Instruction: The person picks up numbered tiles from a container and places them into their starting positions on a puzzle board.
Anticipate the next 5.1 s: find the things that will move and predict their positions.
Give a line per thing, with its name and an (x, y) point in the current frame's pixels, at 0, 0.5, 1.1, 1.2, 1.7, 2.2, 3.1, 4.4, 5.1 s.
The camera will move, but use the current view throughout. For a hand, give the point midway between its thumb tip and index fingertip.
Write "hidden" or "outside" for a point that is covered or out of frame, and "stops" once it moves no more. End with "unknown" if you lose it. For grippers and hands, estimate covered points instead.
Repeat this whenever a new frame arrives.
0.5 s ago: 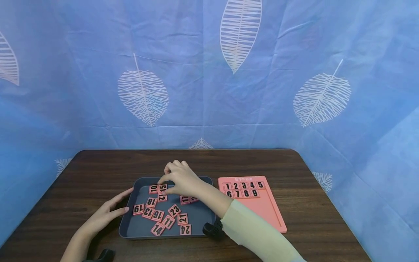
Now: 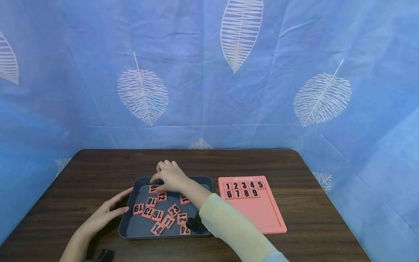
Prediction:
pink number 10 tile: (153, 188) (153, 189) (154, 189) (154, 189) (156, 185) (161, 181) (201, 182) (262, 192) (263, 193)
right hand: (156, 188) (156, 189) (158, 192) (158, 192) (161, 190) (168, 185) (206, 186) (267, 197) (271, 195)

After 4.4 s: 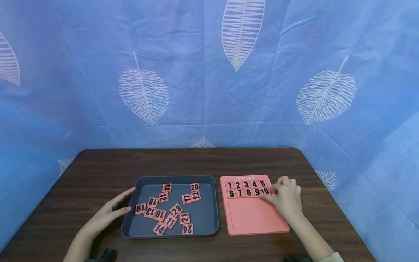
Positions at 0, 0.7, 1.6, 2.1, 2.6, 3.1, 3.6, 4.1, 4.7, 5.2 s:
pink number 11 tile: (170, 221) (170, 221) (170, 221) (170, 221) (170, 221) (170, 221) (170, 221) (172, 222) (185, 213) (208, 205)
right hand: (269, 196) (273, 195) (257, 191) (219, 200) (187, 214) (175, 221) (173, 224) (174, 224) (188, 214) (211, 208)

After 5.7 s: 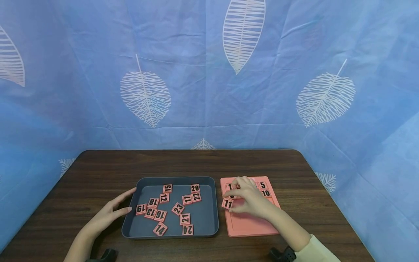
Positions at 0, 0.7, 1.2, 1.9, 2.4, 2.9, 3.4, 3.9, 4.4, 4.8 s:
right hand: (231, 206) (238, 206) (237, 205) (229, 201) (213, 203) (186, 203) (169, 202) (168, 202) (169, 197) (170, 203)

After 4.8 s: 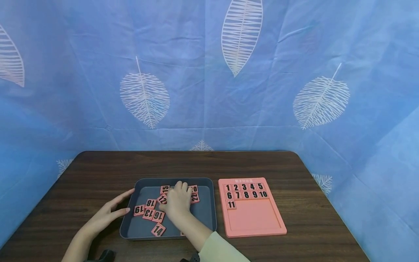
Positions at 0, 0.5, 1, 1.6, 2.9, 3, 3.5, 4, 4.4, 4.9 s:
pink number 12 tile: (163, 199) (167, 200) (179, 203) (210, 205) (240, 203) stops
right hand: (168, 204) (173, 203) (186, 205) (217, 206) (246, 203) (246, 204) (247, 204) (230, 202) (206, 207) (181, 216)

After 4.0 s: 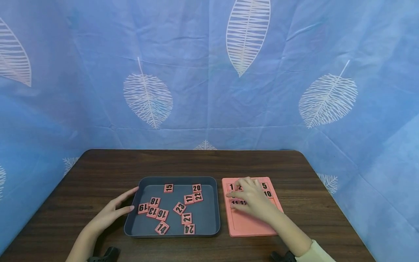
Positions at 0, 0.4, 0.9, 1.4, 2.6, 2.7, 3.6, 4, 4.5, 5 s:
pink number 13 tile: (153, 212) (153, 212) (153, 212) (153, 212) (154, 212) (154, 212) (158, 206) (181, 198) (212, 195) (238, 195)
right hand: (233, 203) (208, 207) (184, 215) (163, 218) (157, 215) (157, 215) (162, 211) (183, 201) (214, 196) (240, 198)

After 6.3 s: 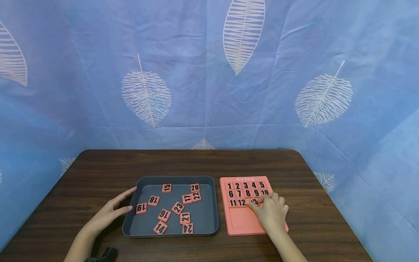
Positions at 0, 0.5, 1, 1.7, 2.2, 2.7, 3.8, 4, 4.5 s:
pink number 14 tile: (160, 228) (160, 228) (160, 228) (160, 228) (160, 228) (160, 228) (162, 230) (163, 230) (178, 223)
right hand: (257, 204) (258, 207) (259, 206) (239, 203) (208, 207) (179, 222) (167, 232) (168, 232) (183, 224)

